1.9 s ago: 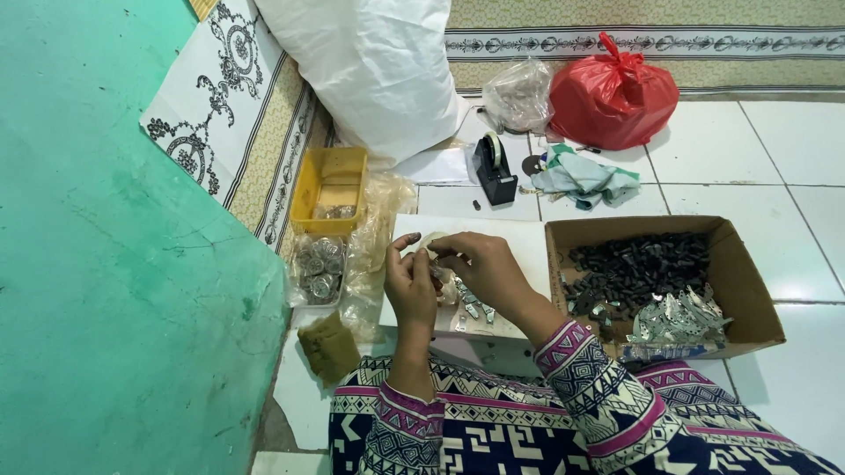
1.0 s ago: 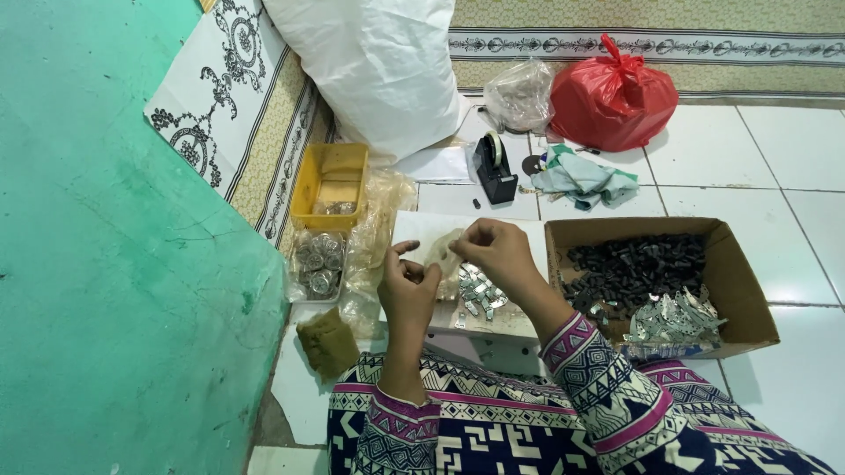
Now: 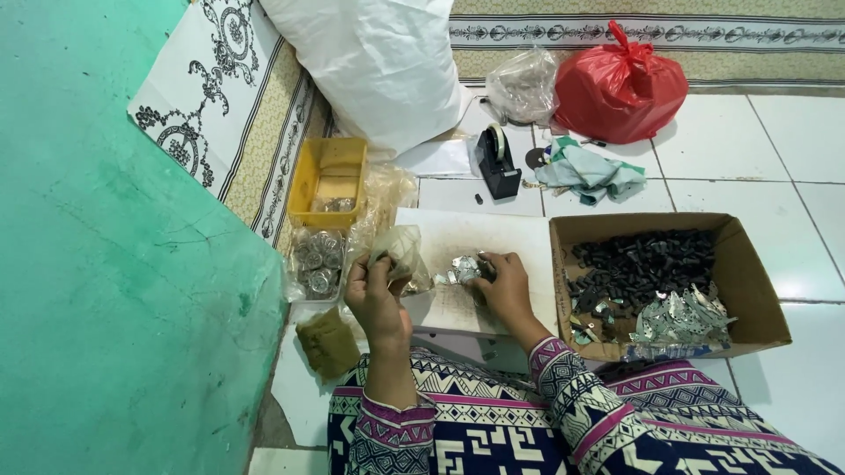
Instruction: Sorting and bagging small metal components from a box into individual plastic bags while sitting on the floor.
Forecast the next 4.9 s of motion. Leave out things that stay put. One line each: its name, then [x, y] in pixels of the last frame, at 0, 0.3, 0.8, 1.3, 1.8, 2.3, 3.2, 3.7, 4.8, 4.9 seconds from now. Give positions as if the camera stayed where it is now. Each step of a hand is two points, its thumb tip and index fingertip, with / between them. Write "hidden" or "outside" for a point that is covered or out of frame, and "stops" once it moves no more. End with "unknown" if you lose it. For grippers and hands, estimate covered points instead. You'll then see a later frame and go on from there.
small clear plastic bag: [403, 257] [426, 266] [449, 268] [452, 275] [442, 279] [441, 269] [431, 256] [451, 260] stops
bunch of small shiny metal pieces: [466, 270] [460, 275] [474, 288] [476, 287] [476, 287] [476, 287] [478, 289] [481, 285] [493, 290] [493, 290]
left hand: [386, 259]/[383, 255] [414, 261]/[408, 256] [438, 260]/[424, 251] [431, 249]/[434, 257] [420, 247]/[426, 256] [424, 246]/[419, 250] [416, 250]/[404, 246] [439, 254]/[430, 248] [440, 251]/[437, 243] [439, 251]/[436, 243]
right hand: [470, 283]/[481, 256] [461, 297]/[459, 265] [483, 280]/[475, 272] [493, 267]/[488, 255] [442, 254]/[432, 243] [457, 224]/[449, 212] [486, 311]/[468, 278] [489, 297]/[481, 272] [481, 216]/[491, 203] [460, 232]/[465, 214]

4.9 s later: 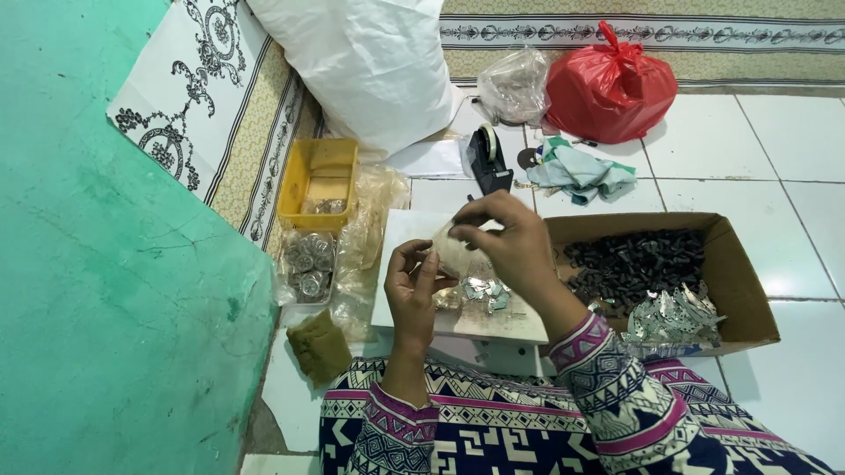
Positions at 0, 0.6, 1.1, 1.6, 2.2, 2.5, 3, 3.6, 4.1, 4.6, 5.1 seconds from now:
bunch of small shiny metal pieces: [487, 293] [487, 293] [475, 285] [470, 289] [473, 281] [482, 278] [474, 284] [474, 284] [473, 285] [487, 287] [487, 294]
right hand: [453, 232]/[458, 215] [498, 251]/[494, 224] [485, 299]/[474, 275] [476, 301]/[461, 282] [485, 282]/[477, 276] [502, 264]/[495, 256] [477, 228]/[467, 207] [483, 222]/[476, 206] [482, 296]/[468, 287] [489, 302]/[484, 292] [489, 305]/[485, 295]

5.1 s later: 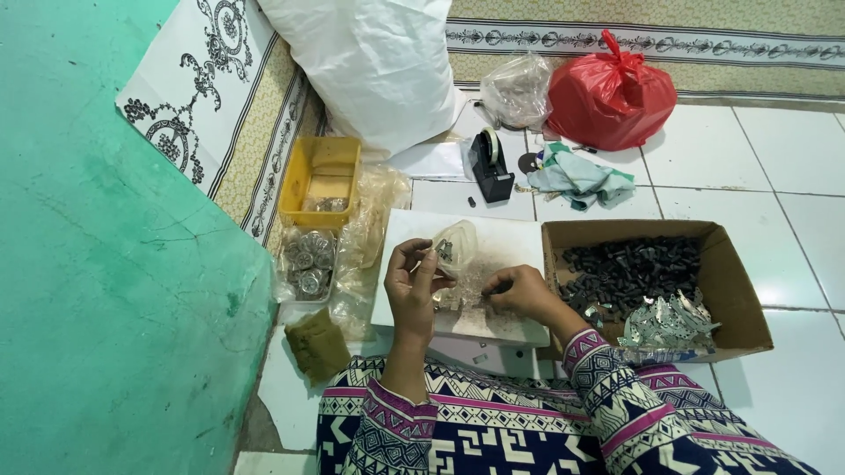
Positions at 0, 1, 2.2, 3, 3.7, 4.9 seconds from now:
small clear plastic bag: [453, 261] [450, 262] [505, 279] [485, 280] [503, 272] [490, 293]
bunch of small shiny metal pieces: [487, 294] [451, 250] hidden hidden hidden hidden
left hand: [431, 250]/[428, 243] [434, 251]/[433, 243] [480, 256]/[487, 241] [475, 322]/[461, 284] [501, 336]/[491, 306] [480, 256]/[449, 229]
right hand: [489, 306]/[485, 296] [463, 254]/[451, 239] [543, 248]/[529, 252] [496, 281]/[509, 222] [524, 227]/[525, 225] [496, 249]/[504, 229]

